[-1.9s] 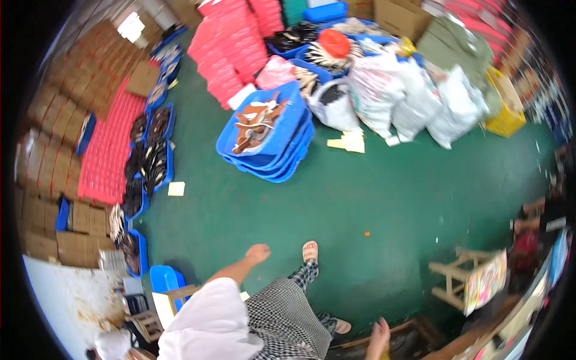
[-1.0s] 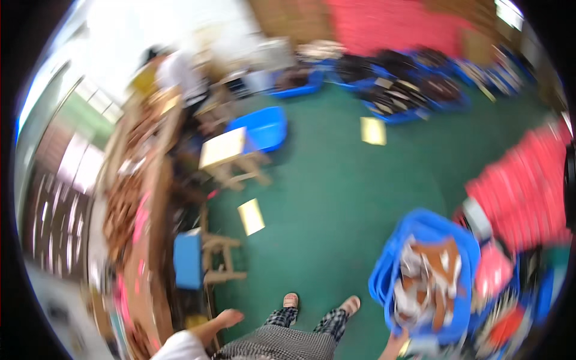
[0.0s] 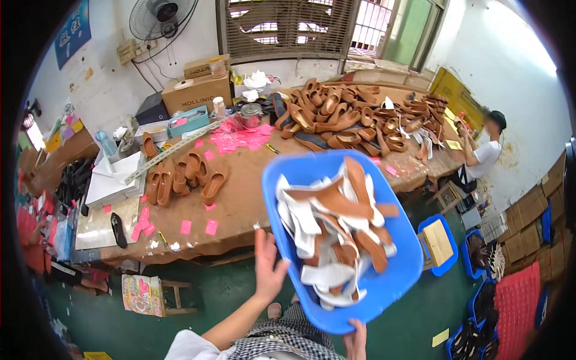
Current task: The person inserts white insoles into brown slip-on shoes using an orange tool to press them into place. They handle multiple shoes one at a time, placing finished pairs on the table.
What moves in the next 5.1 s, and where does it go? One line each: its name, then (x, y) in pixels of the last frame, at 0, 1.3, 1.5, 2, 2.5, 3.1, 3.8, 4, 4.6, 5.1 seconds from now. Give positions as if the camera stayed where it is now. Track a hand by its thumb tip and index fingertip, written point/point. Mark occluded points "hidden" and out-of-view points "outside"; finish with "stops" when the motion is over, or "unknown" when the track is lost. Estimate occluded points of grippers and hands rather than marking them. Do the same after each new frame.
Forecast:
blue plastic basin: (342, 238) (240, 27) (222, 48) (378, 230) outside outside outside hidden hidden hidden
pile of brown and white insoles: (333, 229) (311, 109) stops
brown insole with white underside: hidden (220, 34) (197, 82) (317, 238) (337, 356) (368, 346) (354, 306) (336, 275) (277, 206) (307, 199)
left hand: (290, 261)/(261, 233) (250, 64)/(225, 35) (201, 111)/(161, 91) (297, 247)/(326, 246) (340, 351)/(348, 351) (369, 349)/(367, 347) (327, 319)/(329, 319) (289, 260)/(294, 262) (310, 160)/(308, 162) (322, 157)/(319, 159)
right hand: (349, 319)/(354, 305) (260, 109)/(249, 111) (272, 139)/(261, 139) (345, 306)/(351, 298) outside outside (360, 304)/(354, 300) (346, 264)/(343, 259) (274, 198)/(274, 196) (303, 189)/(302, 189)

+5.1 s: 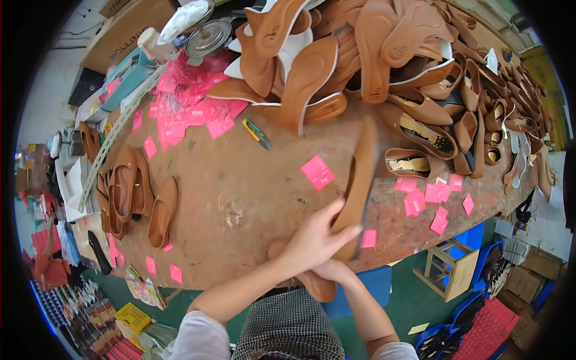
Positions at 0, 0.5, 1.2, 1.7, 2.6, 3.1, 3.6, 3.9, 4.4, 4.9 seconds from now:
brown insole with white underside: (306, 274) (263, 273) (234, 233) (236, 232) (260, 226) (266, 211) hidden hidden hidden hidden
brown slip-on shoe: (358, 184) (243, 225) (241, 228) (241, 227) (261, 209) (259, 209) (258, 207) (256, 206) (260, 241) (162, 203)
left hand: (356, 227)/(351, 213) (256, 269)/(262, 269) (215, 254)/(209, 246) (216, 257)/(210, 249) (286, 259)/(275, 232) (289, 254)/(282, 232) (289, 254)/(281, 231) (276, 258)/(276, 237) (229, 251)/(231, 237) (235, 188)/(227, 157)
right hand: (305, 248)/(305, 235) (269, 272)/(261, 243) (246, 236)/(239, 230) (246, 235)/(241, 230) (265, 246)/(253, 232) (238, 234)/(254, 211) (230, 218)/(256, 212) (233, 222)/(253, 201) (231, 267)/(222, 247) (318, 120)/(309, 113)

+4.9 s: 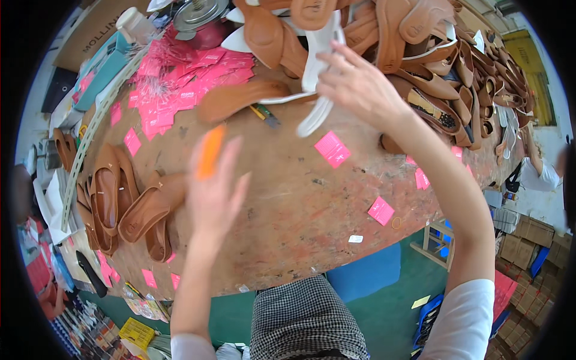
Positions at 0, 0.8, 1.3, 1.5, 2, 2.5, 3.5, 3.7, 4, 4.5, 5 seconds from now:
brown insole with white underside: (320, 49) (402, 242) (262, 276) (259, 235) (250, 233) (264, 228) hidden hidden hidden hidden hidden
brown slip-on shoe: (392, 142) (319, 194) (257, 225) (257, 225) (263, 223) (269, 217) (272, 209) (287, 190) (277, 231) (187, 213) (120, 197)
brown insole with white underside: (248, 97) (248, 97) (248, 97) (248, 97) (248, 97) (248, 97) (248, 97) (248, 97) (248, 97) (248, 97) (297, 153)
left hand: (243, 177)/(236, 139) (286, 238)/(292, 227) (245, 278)/(256, 284) (224, 273)/(226, 266) (241, 273)/(238, 260) (270, 269)/(261, 256) (256, 245)/(279, 223) (312, 245)/(304, 224) (259, 254)/(260, 236) (170, 243)/(157, 232) (294, 150)/(275, 116)
right hand: (336, 93)/(327, 86) (415, 240)/(409, 231) (286, 280)/(270, 269) (287, 239)/(276, 234) (265, 235)/(259, 228) (279, 228)/(273, 218) (244, 233)/(264, 203) (261, 206)/(280, 189) (273, 268)/(270, 239) (251, 195)/(237, 180) (319, 151)/(304, 127)

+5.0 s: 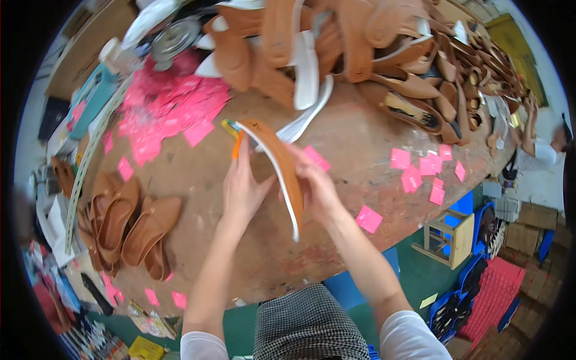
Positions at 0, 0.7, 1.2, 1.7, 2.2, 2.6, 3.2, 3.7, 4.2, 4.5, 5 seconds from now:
brown insole with white underside: (279, 171) (424, 245) (271, 294) (251, 248) (251, 245) (268, 232) (277, 221) hidden hidden hidden hidden
brown slip-on shoe: (403, 108) (396, 139) (256, 237) (255, 240) (261, 235) (268, 229) (272, 215) (286, 209) (273, 214) (266, 238) (158, 211)
left hand: (274, 170)/(253, 138) (416, 182)/(401, 164) (259, 293)/(269, 289) (225, 281)/(216, 266) (248, 277)/(243, 261) (290, 276)/(284, 257) (304, 253)/(293, 232) (315, 255)/(305, 230) (291, 261)/(289, 246) (249, 263)/(244, 248) (133, 264)/(133, 255)
right hand: (296, 169)/(282, 147) (436, 240)/(424, 228) (279, 294)/(266, 269) (269, 248)/(257, 243) (267, 247)/(260, 239) (269, 223)/(258, 215) (264, 259)/(264, 234) (259, 232)/(280, 200) (253, 238)/(264, 212) (270, 269)/(253, 259) (166, 245)/(152, 240)

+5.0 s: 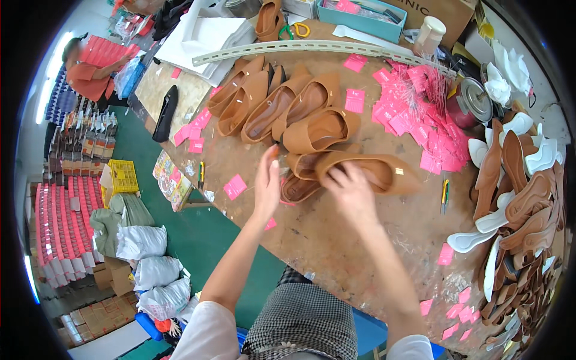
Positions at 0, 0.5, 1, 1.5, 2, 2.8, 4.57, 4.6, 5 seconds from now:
brown slip-on shoe: (313, 164) (387, 141) (324, 165) (283, 262) (207, 111) (227, 134) hidden hidden hidden
brown slip-on shoe: (321, 130) (321, 130) (321, 130) (321, 130) (316, 125) (328, 119) hidden hidden (318, 106)
brown slip-on shoe: (369, 173) (401, 134) (338, 156) (284, 253) (211, 102) (234, 124) hidden hidden (222, 130)
brown slip-on shoe: (301, 186) (319, 177) (309, 201) (275, 272) (192, 116) (214, 127) hidden hidden hidden
brown insole with white underside: hidden hidden hidden hidden hidden hidden (385, 331) (386, 330) (380, 313)
brown insole with white underside: hidden hidden hidden hidden hidden hidden (499, 260) (499, 263) (424, 292)
brown slip-on shoe: hidden hidden hidden hidden hidden hidden (488, 264) (486, 268) (415, 300)
left hand: (280, 163)/(282, 154) (289, 178)/(288, 174) (297, 197)/(305, 190) (269, 265)/(280, 255) (193, 127)/(192, 119) (207, 149)/(208, 141) (480, 266)/(486, 264) (480, 271)/(484, 268) (421, 287)/(424, 286)
right hand: (334, 192)/(330, 176) (342, 154)/(358, 148) (305, 182)/(317, 170) (273, 297)/(270, 285) (322, 135)/(343, 131) (328, 140)/(348, 129) (407, 335)/(407, 318) (409, 335)/(410, 318) (403, 312)/(395, 300)

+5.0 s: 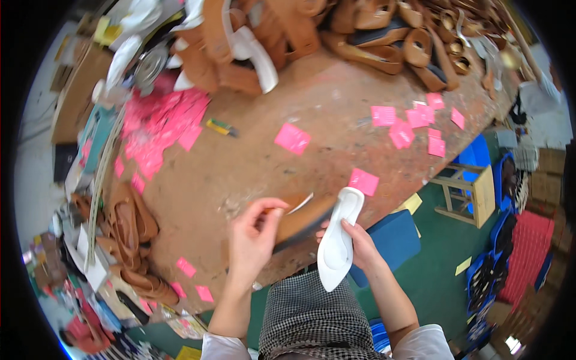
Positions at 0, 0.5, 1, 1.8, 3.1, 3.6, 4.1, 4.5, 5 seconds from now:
brown insole with white underside: (339, 238) (213, 200) (213, 200) (213, 200) (213, 200) (213, 200) (267, 201) (349, 230) (365, 229)
brown insole with white underside: (292, 205) (269, 265) (241, 243) (262, 226) hidden hidden hidden hidden hidden
brown slip-on shoe: (292, 223) (247, 232) (251, 233) (261, 223) (253, 214) (248, 237) (182, 212) stops
brown slip-on shoe: (362, 52) (362, 52) (362, 52) (362, 52) (362, 52) (362, 52) (362, 52) (362, 52) (289, 200)
left hand: (277, 211)/(281, 205) (254, 258)/(267, 259) (228, 263)/(219, 254) (274, 266)/(267, 252) (283, 256)/(279, 240) (249, 253)/(240, 238) (204, 234)/(173, 226) (401, 86)/(389, 55) (274, 257)/(269, 243)
right hand: (343, 218)/(324, 221) (285, 264)/(259, 242) (259, 241)/(247, 238) (274, 234)/(265, 227) (247, 251)/(262, 228) (248, 270)/(235, 253) (260, 207)/(259, 192) (345, 226)/(340, 207) (364, 216)/(354, 212)

